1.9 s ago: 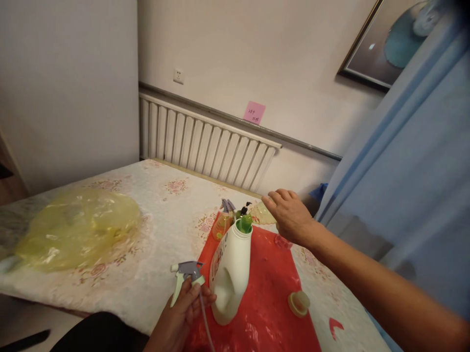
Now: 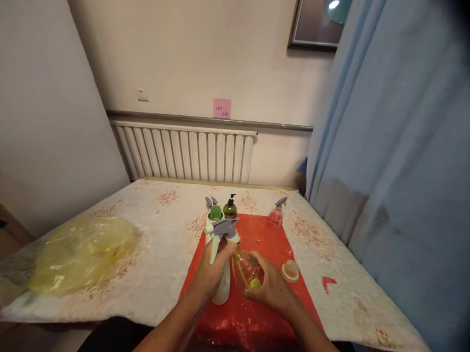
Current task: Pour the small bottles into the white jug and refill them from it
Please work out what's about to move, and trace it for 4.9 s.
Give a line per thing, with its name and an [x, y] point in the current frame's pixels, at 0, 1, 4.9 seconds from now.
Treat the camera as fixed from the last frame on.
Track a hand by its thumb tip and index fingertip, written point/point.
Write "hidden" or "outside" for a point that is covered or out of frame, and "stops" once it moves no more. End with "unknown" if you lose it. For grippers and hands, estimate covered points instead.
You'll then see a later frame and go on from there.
yellow ribbed spray bottle: [248, 271] [243, 275] [243, 210]
grey and pale green spray head: [224, 230] [231, 242] [245, 194]
pink round spray bottle: [275, 218] [275, 218] [283, 212]
left hand: [234, 242]/[232, 232] [240, 250]/[241, 244] unknown
right hand: [248, 292]/[247, 252] [236, 291]/[238, 260] [283, 210]/[287, 210]

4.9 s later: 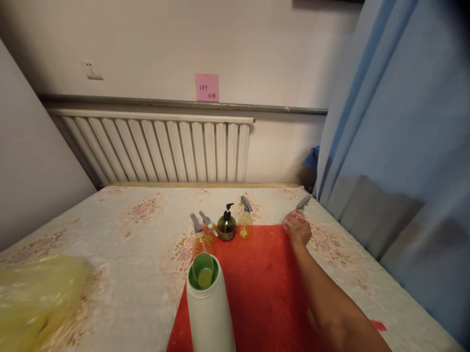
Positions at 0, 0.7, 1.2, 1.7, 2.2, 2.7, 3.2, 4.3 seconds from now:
pink round spray bottle: [295, 221] [315, 216] outside hidden hidden hidden hidden hidden
grey and pale green spray head: [303, 204] [331, 190] outside hidden hidden hidden hidden hidden
right hand: [296, 220]/[301, 219] [306, 217]/[319, 213] outside outside unknown

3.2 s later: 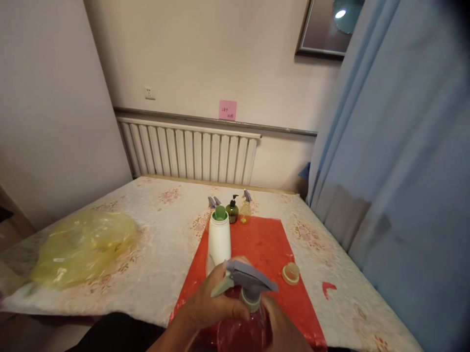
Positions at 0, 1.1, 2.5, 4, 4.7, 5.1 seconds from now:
pink round spray bottle: [242, 331] hidden [240, 317] [245, 225] [239, 215] [238, 213]
grey and pale green spray head: [248, 280] [253, 290] [217, 230] [177, 241] stops
left hand: [251, 323]/[254, 284] [249, 321]/[248, 284] [220, 255]/[225, 236] [174, 249]/[182, 243] [173, 254]/[181, 247] [171, 254]/[181, 247]

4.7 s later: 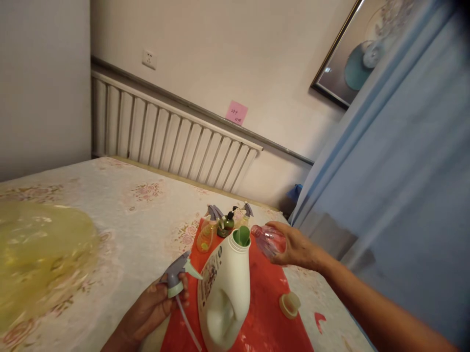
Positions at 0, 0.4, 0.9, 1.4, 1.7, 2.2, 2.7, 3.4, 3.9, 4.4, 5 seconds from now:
pink round spray bottle: [271, 242] [268, 238] [270, 238] [271, 238] [272, 237] [274, 237] [275, 235] [273, 233] stops
right hand: [274, 259]/[265, 228] [273, 256]/[264, 226] [274, 256]/[264, 224] [277, 254]/[265, 223] [277, 254]/[266, 224] [281, 254]/[269, 223] [282, 251]/[269, 222] [281, 249]/[268, 220] [280, 248]/[267, 219] stops

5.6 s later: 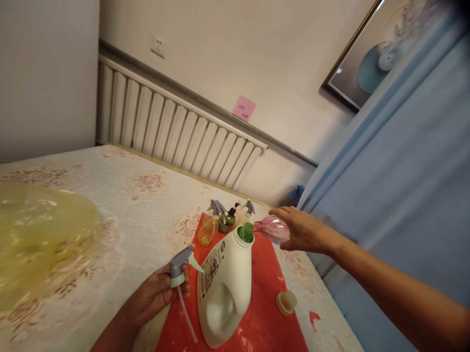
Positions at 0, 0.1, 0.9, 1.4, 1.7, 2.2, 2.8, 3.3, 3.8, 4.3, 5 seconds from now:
pink round spray bottle: [274, 229] [274, 229] [273, 227] [272, 227] [272, 226] [271, 224] [271, 223] [270, 223] [270, 222] [272, 222] [293, 312]
grey and pale green spray head: [181, 263] [181, 263] [182, 264] [182, 264] [182, 264] [181, 264] [182, 264] [182, 264] [182, 265] [181, 263] [214, 223]
left hand: [172, 279]/[182, 266] [172, 279]/[182, 266] [172, 280]/[182, 267] [172, 279]/[180, 268] [172, 279]/[181, 267] [172, 279]/[182, 266] [172, 279]/[180, 266] [173, 278]/[180, 267] [173, 279]/[181, 267] [174, 279]/[181, 268] [254, 253]/[249, 239]
right hand: [284, 244]/[269, 214] [284, 244]/[268, 214] [285, 243]/[268, 213] [284, 240]/[268, 213] [284, 239]/[267, 212] [283, 234]/[267, 210] [285, 230]/[266, 209] [284, 228]/[265, 208] [284, 228]/[265, 208] [284, 228]/[267, 208] [280, 324]/[275, 275]

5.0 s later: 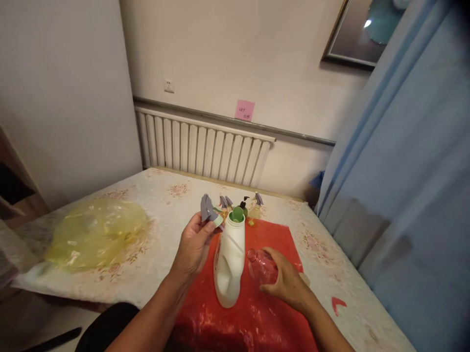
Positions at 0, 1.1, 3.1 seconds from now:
pink round spray bottle: [262, 268] [275, 277] [248, 220]
grey and pale green spray head: [209, 210] [253, 247] [247, 205]
left hand: [215, 220]/[215, 212] [264, 257]/[266, 246] [266, 310]/[265, 308]
right hand: [265, 284]/[263, 248] [263, 295]/[264, 255] [269, 262]/[268, 256]

